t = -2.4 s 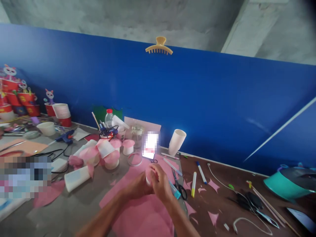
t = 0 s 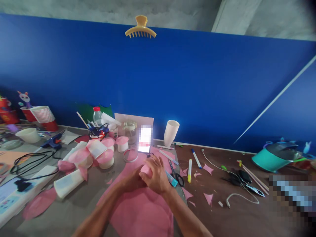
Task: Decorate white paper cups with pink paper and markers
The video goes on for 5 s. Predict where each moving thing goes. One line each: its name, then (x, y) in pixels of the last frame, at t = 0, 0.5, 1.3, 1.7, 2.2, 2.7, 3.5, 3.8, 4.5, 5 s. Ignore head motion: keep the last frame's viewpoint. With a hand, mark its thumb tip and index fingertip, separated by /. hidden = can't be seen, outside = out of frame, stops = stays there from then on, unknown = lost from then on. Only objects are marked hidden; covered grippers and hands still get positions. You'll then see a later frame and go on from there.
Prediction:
white paper cup with pink paper top: (146, 171) (149, 174) (151, 173) (156, 178) stops
white marker with light blue cap: (168, 157) (168, 157) (174, 147) (164, 151) (149, 158) (151, 163) (156, 169) (124, 141) (132, 157) (138, 160)
left hand: (148, 183)/(152, 174) (145, 184)/(151, 168) (145, 183)/(148, 165) (135, 160)/(139, 153) (140, 161)/(140, 162) (145, 167)/(143, 167) (147, 169)/(145, 182) (125, 149)/(127, 158) (135, 159)/(135, 157) (139, 161)/(139, 157)
right hand: (142, 172)/(141, 161) (154, 159)/(154, 153) (178, 153)/(176, 153) (174, 147)/(171, 147) (165, 149)/(162, 155) (157, 156)/(156, 160) (160, 163)/(158, 169) unknown

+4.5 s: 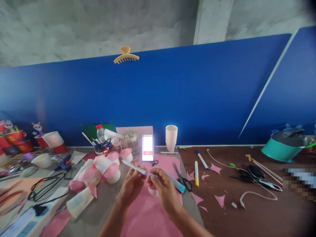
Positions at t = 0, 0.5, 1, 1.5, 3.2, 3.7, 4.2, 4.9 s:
white paper cup with pink paper top: (152, 188) (152, 188) (152, 188) hidden (159, 179) (158, 179) stops
white marker with light blue cap: (135, 168) (141, 170) (142, 170) (144, 174) (172, 168) stops
left hand: (138, 170)/(138, 167) (142, 171)/(141, 167) (143, 171)/(143, 168) (143, 173)/(145, 172) unknown
right hand: (148, 174)/(148, 176) (149, 174)/(148, 176) (152, 178)/(147, 175) (145, 183)/(144, 175) (166, 178)/(164, 170) (165, 173)/(163, 167) (164, 174)/(163, 168) (167, 172)/(165, 167)

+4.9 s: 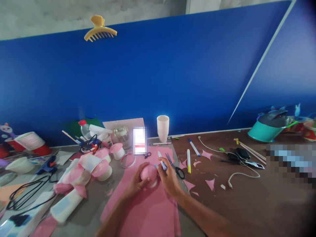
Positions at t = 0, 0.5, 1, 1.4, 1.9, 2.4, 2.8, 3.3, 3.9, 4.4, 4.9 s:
white marker with light blue cap: (162, 161) (163, 167) (166, 191) (166, 196) (166, 197) (170, 199) (168, 196) (166, 196) (166, 196) (169, 195) (167, 193)
right hand: (159, 164)/(157, 159) (172, 163)/(166, 164) (163, 191)/(159, 187) (161, 194)/(156, 190) (161, 192)/(156, 192) (163, 191)/(161, 197) (163, 192)/(158, 191) (161, 192)/(155, 192) (162, 192)/(156, 192) (164, 190)/(159, 191) (163, 189)/(159, 190)

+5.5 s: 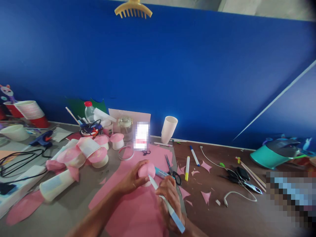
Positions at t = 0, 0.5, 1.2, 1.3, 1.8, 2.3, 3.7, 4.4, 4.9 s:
white marker with light blue cap: (166, 203) (167, 203) (168, 203) (166, 206) (165, 203) (168, 204) (167, 205) (163, 182) (163, 178)
left hand: (149, 178)/(148, 161) (149, 178)/(148, 162) (149, 179)/(148, 162) (149, 180)/(148, 162) (148, 179)/(147, 161) (149, 179)/(148, 162) (149, 179)/(148, 161) (148, 177)/(148, 161) (148, 174)/(143, 154)
right hand: (161, 196)/(157, 197) (162, 196)/(157, 198) (162, 194)/(159, 200) (160, 196)/(157, 200) (159, 195)/(155, 198) (162, 194)/(159, 199) (162, 196)/(157, 197) (157, 184)/(159, 168) (155, 181)/(161, 166)

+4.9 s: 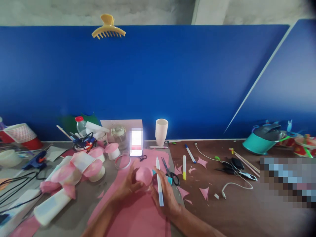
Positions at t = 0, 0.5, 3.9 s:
white marker with light blue cap: (159, 182) (157, 184) (159, 189)
right hand: (153, 186)/(156, 170) (154, 187)/(155, 173) (158, 185)/(150, 178)

